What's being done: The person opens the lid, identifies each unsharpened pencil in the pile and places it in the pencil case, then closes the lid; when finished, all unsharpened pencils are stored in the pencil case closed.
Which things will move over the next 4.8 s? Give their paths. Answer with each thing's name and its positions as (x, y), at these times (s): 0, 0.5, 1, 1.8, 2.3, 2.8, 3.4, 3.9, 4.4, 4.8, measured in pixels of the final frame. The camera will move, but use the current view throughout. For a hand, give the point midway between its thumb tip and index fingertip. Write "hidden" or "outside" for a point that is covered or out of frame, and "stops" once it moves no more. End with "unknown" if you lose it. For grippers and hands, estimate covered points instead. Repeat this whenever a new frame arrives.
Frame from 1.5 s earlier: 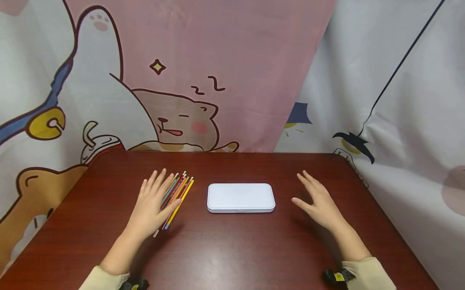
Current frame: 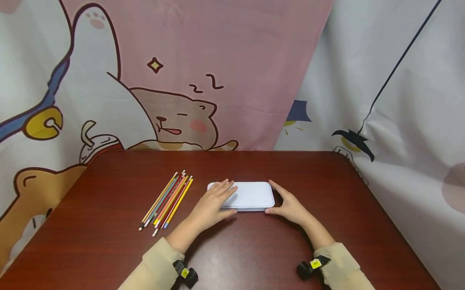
left hand: (242, 201) (248, 204) (245, 200) (253, 206) (254, 205) (245, 202) (228, 200) (227, 196) (226, 184) (225, 175)

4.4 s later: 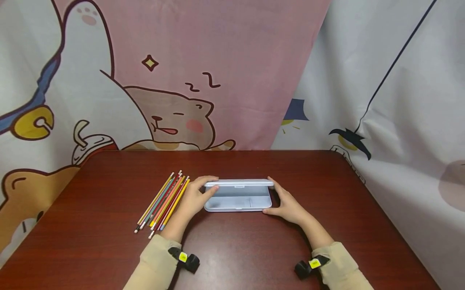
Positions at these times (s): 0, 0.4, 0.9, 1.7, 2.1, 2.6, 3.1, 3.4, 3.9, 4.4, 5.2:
left hand: (223, 184) (223, 175) (222, 168) (222, 160) (217, 159) (205, 168) (184, 180) (169, 186) (152, 200) (149, 209) (148, 209)

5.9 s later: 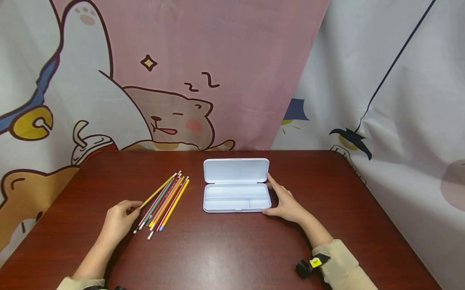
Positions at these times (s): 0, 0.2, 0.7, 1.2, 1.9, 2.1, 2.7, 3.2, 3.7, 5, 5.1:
yellow and black striped pencil: (155, 193) (154, 192) (161, 185) (182, 182) (217, 183) (227, 184) (239, 186) (237, 190) (236, 194) stops
left hand: (144, 207) (143, 207) (147, 201) (166, 194) (203, 187) (212, 187) (225, 187) (226, 191) (226, 192) (185, 200) (181, 202)

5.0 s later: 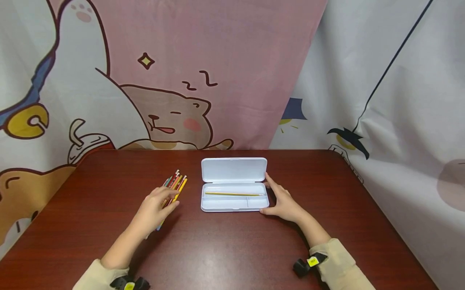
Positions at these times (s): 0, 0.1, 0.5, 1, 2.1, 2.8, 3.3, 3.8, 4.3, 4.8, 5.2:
bright yellow pencil with blue eraser: (173, 202) (173, 202) (173, 202) (175, 203) (177, 197) (190, 190) (214, 188) (231, 187) (233, 188) stops
left hand: (183, 199) (179, 201) (174, 211) (176, 214) (170, 206) (180, 197) (204, 192) (222, 188) (226, 190) (227, 190) (223, 189)

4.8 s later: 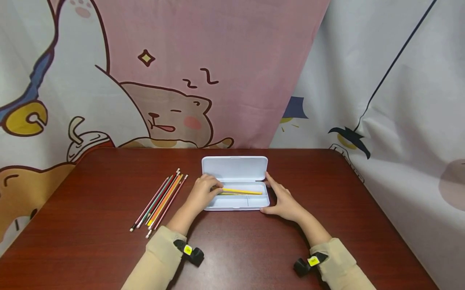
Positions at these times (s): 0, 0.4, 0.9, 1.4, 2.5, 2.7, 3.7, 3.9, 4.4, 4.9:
red striped pencil with white eraser: (171, 201) (171, 201) hidden hidden (176, 200) (176, 199) (198, 188) (208, 186) (229, 186) (237, 186)
left hand: (228, 189) (224, 188) (203, 193) (183, 197) (181, 201) (180, 200) (200, 191) (210, 189) (233, 188) (242, 187)

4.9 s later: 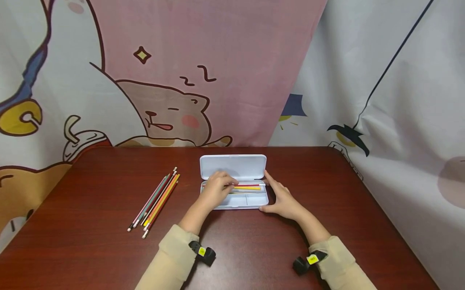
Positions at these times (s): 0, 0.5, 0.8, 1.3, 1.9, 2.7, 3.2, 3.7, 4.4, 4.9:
dark red sharpened pencil: (161, 209) (161, 209) (161, 209) (161, 209) (161, 209) (161, 209) (161, 209) (162, 208) (171, 211) (179, 214)
left hand: (241, 186) (241, 188) (239, 187) (227, 190) (197, 197) (163, 202) (156, 205) (159, 207) (161, 205) (162, 203)

